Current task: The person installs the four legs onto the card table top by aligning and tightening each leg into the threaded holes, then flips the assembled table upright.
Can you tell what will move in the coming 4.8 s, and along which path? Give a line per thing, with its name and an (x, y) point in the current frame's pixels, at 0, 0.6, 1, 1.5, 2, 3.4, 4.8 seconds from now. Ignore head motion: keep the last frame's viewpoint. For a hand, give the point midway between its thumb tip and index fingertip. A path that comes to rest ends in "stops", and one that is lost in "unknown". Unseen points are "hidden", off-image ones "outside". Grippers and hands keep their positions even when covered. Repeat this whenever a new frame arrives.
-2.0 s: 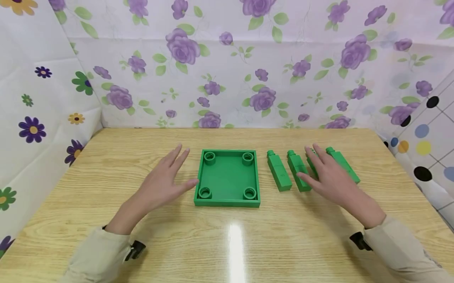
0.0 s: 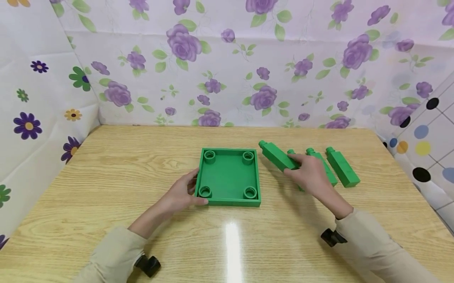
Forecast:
green plastic table leg: (279, 157) (268, 143) (253, 132) (241, 127) (221, 131) (208, 141) (209, 143)
right hand: (283, 161) (273, 142) (263, 128) (246, 112) (217, 115) (203, 129) (202, 128)

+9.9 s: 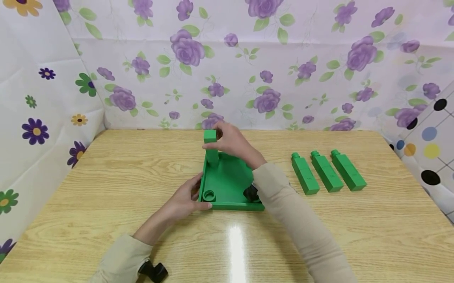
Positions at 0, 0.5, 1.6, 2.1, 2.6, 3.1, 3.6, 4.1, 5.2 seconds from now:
right hand: (205, 140) (208, 136) (206, 140) (207, 140) (205, 135) (206, 136) (207, 137) (207, 136) (229, 141)

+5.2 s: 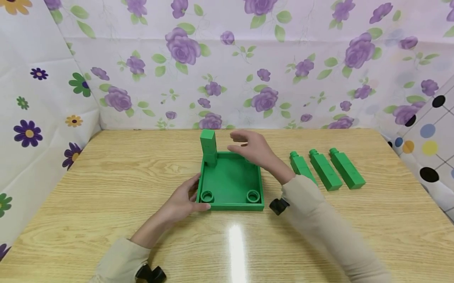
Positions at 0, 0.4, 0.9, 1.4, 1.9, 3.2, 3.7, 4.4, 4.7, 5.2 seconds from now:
green plastic table leg: (302, 167) (302, 167) (302, 167) (302, 167) (303, 173) (291, 152) (284, 138) (257, 140) (252, 145) (250, 146)
right hand: (227, 140) (257, 152) (288, 167) (300, 173) (301, 180) (300, 153) (295, 126) (258, 122) (249, 129) (250, 130)

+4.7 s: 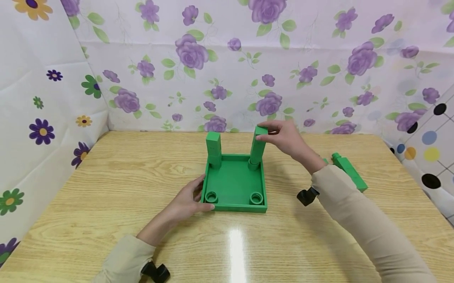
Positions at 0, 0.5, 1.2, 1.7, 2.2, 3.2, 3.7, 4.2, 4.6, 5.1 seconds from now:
right hand: (254, 132) (254, 133) (252, 138) (251, 135) (252, 137) (250, 137) stops

